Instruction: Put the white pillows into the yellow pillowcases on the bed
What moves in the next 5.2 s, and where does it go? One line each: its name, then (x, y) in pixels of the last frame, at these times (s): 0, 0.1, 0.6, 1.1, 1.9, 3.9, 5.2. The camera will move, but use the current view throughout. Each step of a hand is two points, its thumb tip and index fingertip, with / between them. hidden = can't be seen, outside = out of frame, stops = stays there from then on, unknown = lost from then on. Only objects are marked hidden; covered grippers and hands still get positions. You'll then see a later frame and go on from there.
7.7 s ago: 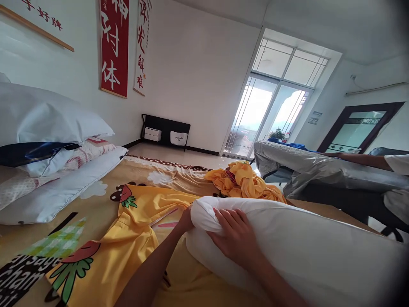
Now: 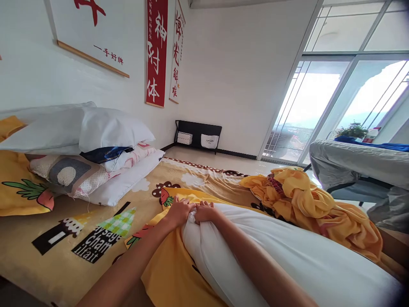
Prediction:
white pillow: (281, 254) (279, 252) (273, 253) (284, 251) (284, 250) (233, 229) (270, 234)
yellow pillowcase with carrot print: (169, 260) (165, 262) (165, 263) (180, 259) (176, 270) (173, 228) (168, 222)
left hand: (193, 210)/(195, 209) (191, 210)/(193, 212) (189, 211)/(196, 208) (187, 214)/(189, 212) (187, 247)/(181, 249) (194, 200)/(196, 198) (211, 194)/(212, 194)
right hand: (197, 225)/(193, 207) (196, 225)/(194, 209) (194, 280)/(184, 249) (225, 233)/(202, 219) (219, 227)/(204, 227) (211, 214)/(210, 214) (233, 216)/(228, 209)

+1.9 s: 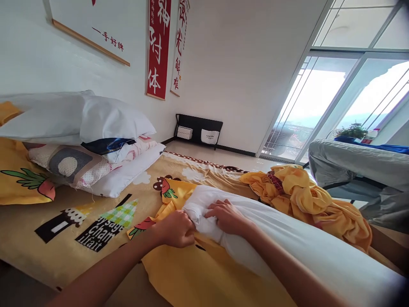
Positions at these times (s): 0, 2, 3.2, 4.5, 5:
white pillow: (284, 243) (234, 223) (271, 228) (283, 258) (269, 245)
yellow pillowcase with carrot print: (179, 260) (174, 220) (170, 214) (168, 250) (164, 233)
left hand: (189, 239)/(184, 240) (195, 194)/(197, 192) (213, 189)/(213, 189) (183, 224)/(186, 221) (177, 205)/(184, 201)
right hand: (221, 220)/(206, 220) (213, 208)/(211, 208) (235, 211)/(229, 204) (252, 297)/(241, 266) (217, 248)/(198, 229)

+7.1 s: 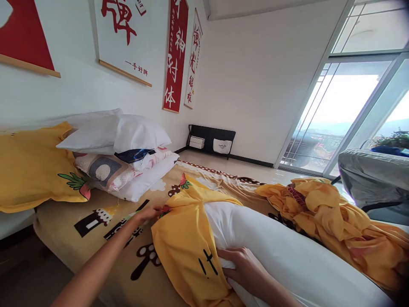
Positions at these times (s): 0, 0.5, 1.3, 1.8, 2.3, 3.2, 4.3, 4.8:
white pillow: (275, 252) (277, 251) (285, 258) (294, 258) (286, 257) (272, 254) (259, 251) (260, 252)
yellow pillowcase with carrot print: (185, 239) (180, 238) (177, 229) (185, 235) (180, 236) (180, 231) (172, 240) (167, 242)
left hand: (166, 213)/(167, 215) (140, 208)/(133, 213) (209, 281)/(206, 268) (252, 304)/(248, 298) (220, 299)/(221, 294) (191, 277)/(200, 269) (152, 233)/(152, 230) (148, 199)/(147, 192)
right hand: (222, 268)/(210, 262) (221, 269)/(211, 265) (239, 291)/(223, 259) (237, 254)/(231, 262) unknown

